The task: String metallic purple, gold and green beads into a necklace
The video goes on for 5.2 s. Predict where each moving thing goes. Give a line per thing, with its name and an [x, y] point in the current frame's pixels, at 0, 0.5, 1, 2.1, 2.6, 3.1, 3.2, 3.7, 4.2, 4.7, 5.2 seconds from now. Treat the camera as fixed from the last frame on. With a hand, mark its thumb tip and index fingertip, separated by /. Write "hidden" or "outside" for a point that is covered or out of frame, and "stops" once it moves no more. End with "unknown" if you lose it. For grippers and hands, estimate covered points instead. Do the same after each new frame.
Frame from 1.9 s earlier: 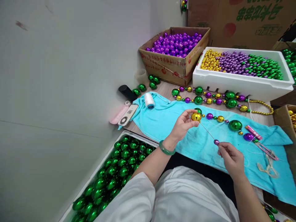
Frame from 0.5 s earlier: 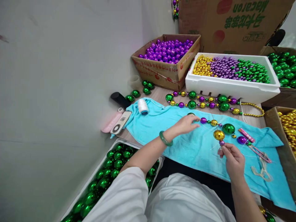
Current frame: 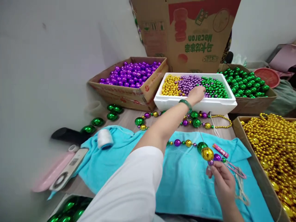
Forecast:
small light purple bead: [211, 163] [219, 160] [207, 160] [192, 163] [190, 162] [188, 152] [188, 151] [185, 154] [181, 164] stops
large gold bead: [208, 154] [217, 151] [203, 151] [187, 154] [186, 153] [185, 145] [184, 144] [181, 147] [176, 156] stops
small green bead: hidden hidden [190, 115] [163, 130] [178, 137] [182, 139] [181, 138] [177, 141] [172, 150] stops
large purple bead: hidden hidden hidden hidden hidden hidden hidden [145, 93] [153, 134] [153, 135] [159, 143]
long needle with white thread: [204, 143] [214, 140] [198, 140] [181, 143] [182, 145] [182, 138] [181, 137] [177, 140] [170, 148] stops
left hand: [202, 93]/[204, 93] [208, 92]/[209, 95] [190, 113]/[193, 111] [162, 131]/[165, 126] [170, 145]/[176, 123] [138, 86]/[137, 84] [139, 89]/[140, 87] [147, 98]/[146, 87] [150, 133]/[153, 127] [150, 137]/[153, 130] [159, 148]/[156, 127]
right hand: [212, 168]/[209, 166] [218, 166]/[219, 163] [209, 167]/[208, 164] [194, 169]/[193, 169] [192, 169]/[192, 168] [189, 158]/[189, 156] [188, 157]/[189, 156] [185, 159]/[185, 159] [183, 169]/[183, 170] stops

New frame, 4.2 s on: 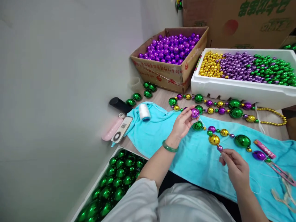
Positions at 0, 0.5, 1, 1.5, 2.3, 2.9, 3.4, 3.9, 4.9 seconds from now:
small light purple bead: [220, 148] [223, 149] [220, 148] [223, 147] [218, 172] [216, 167] [217, 165] [218, 165] [222, 171]
large gold bead: [214, 140] [217, 141] [214, 140] [217, 140] [221, 160] [217, 158] [219, 156] [220, 156] [223, 164]
small green bead: [210, 133] [212, 134] [210, 133] [210, 135] [215, 145] [219, 151] [220, 150] [221, 151] hidden
large purple bead: [195, 113] [196, 114] [202, 123] [203, 128] [222, 150] [223, 147] [222, 145] [224, 146] [220, 153]
long needle with white thread: [208, 131] [209, 130] [209, 132] [211, 135] [217, 129] [220, 125] [226, 124] [226, 123] [215, 134]
left hand: [192, 112]/[194, 107] [195, 115]/[196, 109] [204, 128]/[198, 107] [207, 125]/[206, 125] [225, 122]/[236, 124] [226, 102]/[232, 107] [201, 75]/[203, 72] [204, 74]/[206, 72] [202, 113]/[202, 109]
right hand: [223, 153]/[221, 154] [225, 155]/[223, 156] [224, 154]/[221, 154] [225, 150]/[223, 145] [216, 137]/[215, 133] [227, 139]/[225, 137] [232, 138]/[228, 137] [234, 141]/[230, 139] [226, 154]/[223, 152]

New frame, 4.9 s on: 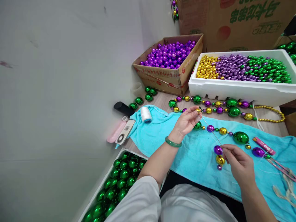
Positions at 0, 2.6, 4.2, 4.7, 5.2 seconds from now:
large purple bead: [218, 150] [204, 150] stops
large green bead: hidden [133, 154] [166, 108] stops
left hand: [198, 112]/[198, 108] [136, 160]/[132, 148] [131, 170]/[128, 159] [133, 171]/[132, 160] [140, 154]/[135, 142]
right hand: [223, 150]/[221, 149] [208, 146]/[214, 143] unknown

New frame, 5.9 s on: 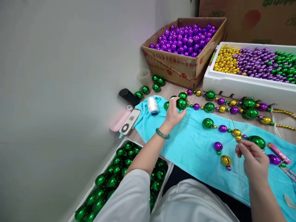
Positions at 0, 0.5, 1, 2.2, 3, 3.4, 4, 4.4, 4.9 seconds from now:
small gold bead: [239, 139] [217, 150] [219, 152] [205, 158] [210, 164] [214, 165] [223, 165] [223, 165] [221, 161]
large green bead: [182, 104] [189, 118] [189, 119] [193, 132] [190, 128] [183, 124] [190, 132] [189, 131] [198, 140]
large green bead: [165, 128] [179, 119] stops
long needle with white thread: [233, 123] [207, 137] [208, 137] [198, 149] [202, 152] [201, 149] [210, 149] [209, 148] [210, 151]
left hand: [186, 110]/[181, 100] [185, 115]/[189, 117] [191, 120]/[185, 116] [197, 138]/[187, 124] [184, 126]/[190, 127] [181, 125]/[184, 120] [186, 134]/[191, 124] [186, 135]/[189, 123] [198, 147]/[201, 130]
right hand: [240, 145]/[239, 143] [221, 157]/[219, 155] [223, 158]/[220, 156] [211, 164]/[206, 163] [218, 173]/[214, 171] [221, 173]/[216, 172] [229, 173]/[225, 171] [230, 173]/[225, 171] [228, 169]/[224, 166]

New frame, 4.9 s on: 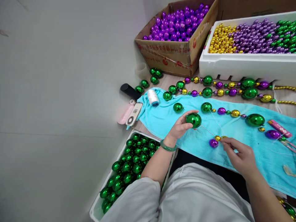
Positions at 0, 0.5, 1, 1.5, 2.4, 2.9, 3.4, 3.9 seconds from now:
small gold bead: [217, 138] [220, 139] [210, 137] [192, 145] [180, 133] [191, 135] hidden hidden
large green bead: [193, 120] [197, 124] [202, 131] [181, 138] [170, 129] [179, 129] [189, 130] [201, 132]
long needle with white thread: [207, 131] [210, 132] [196, 127] [171, 129] [160, 124] [179, 121] [201, 118] [225, 115]
left hand: [193, 125]/[197, 112] [199, 132]/[202, 114] [204, 136]/[209, 121] [177, 137]/[181, 131] [164, 127]/[166, 126] [173, 124]/[176, 124] [207, 128]/[212, 127] [212, 137]/[214, 118]
right hand: [223, 144]/[220, 143] [225, 143]/[221, 142] [213, 140]/[212, 141] [196, 148]/[194, 149] [183, 140]/[181, 134] [189, 134]/[191, 127] [203, 128]/[200, 126] [210, 124]/[209, 125]

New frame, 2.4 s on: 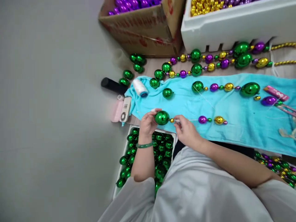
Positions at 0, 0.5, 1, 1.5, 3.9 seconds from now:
small gold bead: [172, 120] [184, 120] hidden hidden hidden
large green bead: [162, 118] [172, 116] [182, 116] [193, 115] [209, 107]
long needle with white thread: [148, 115] [167, 108] [189, 100] [214, 91] [287, 110]
left hand: [153, 118]/[156, 115] [163, 113]/[166, 112] [196, 109]/[201, 107] [203, 118]/[204, 97] [180, 109]/[184, 104]
right hand: [177, 126]/[173, 121] [182, 119]/[182, 112] [194, 111]/[190, 109] [199, 104]/[199, 106] [291, 110]/[293, 108]

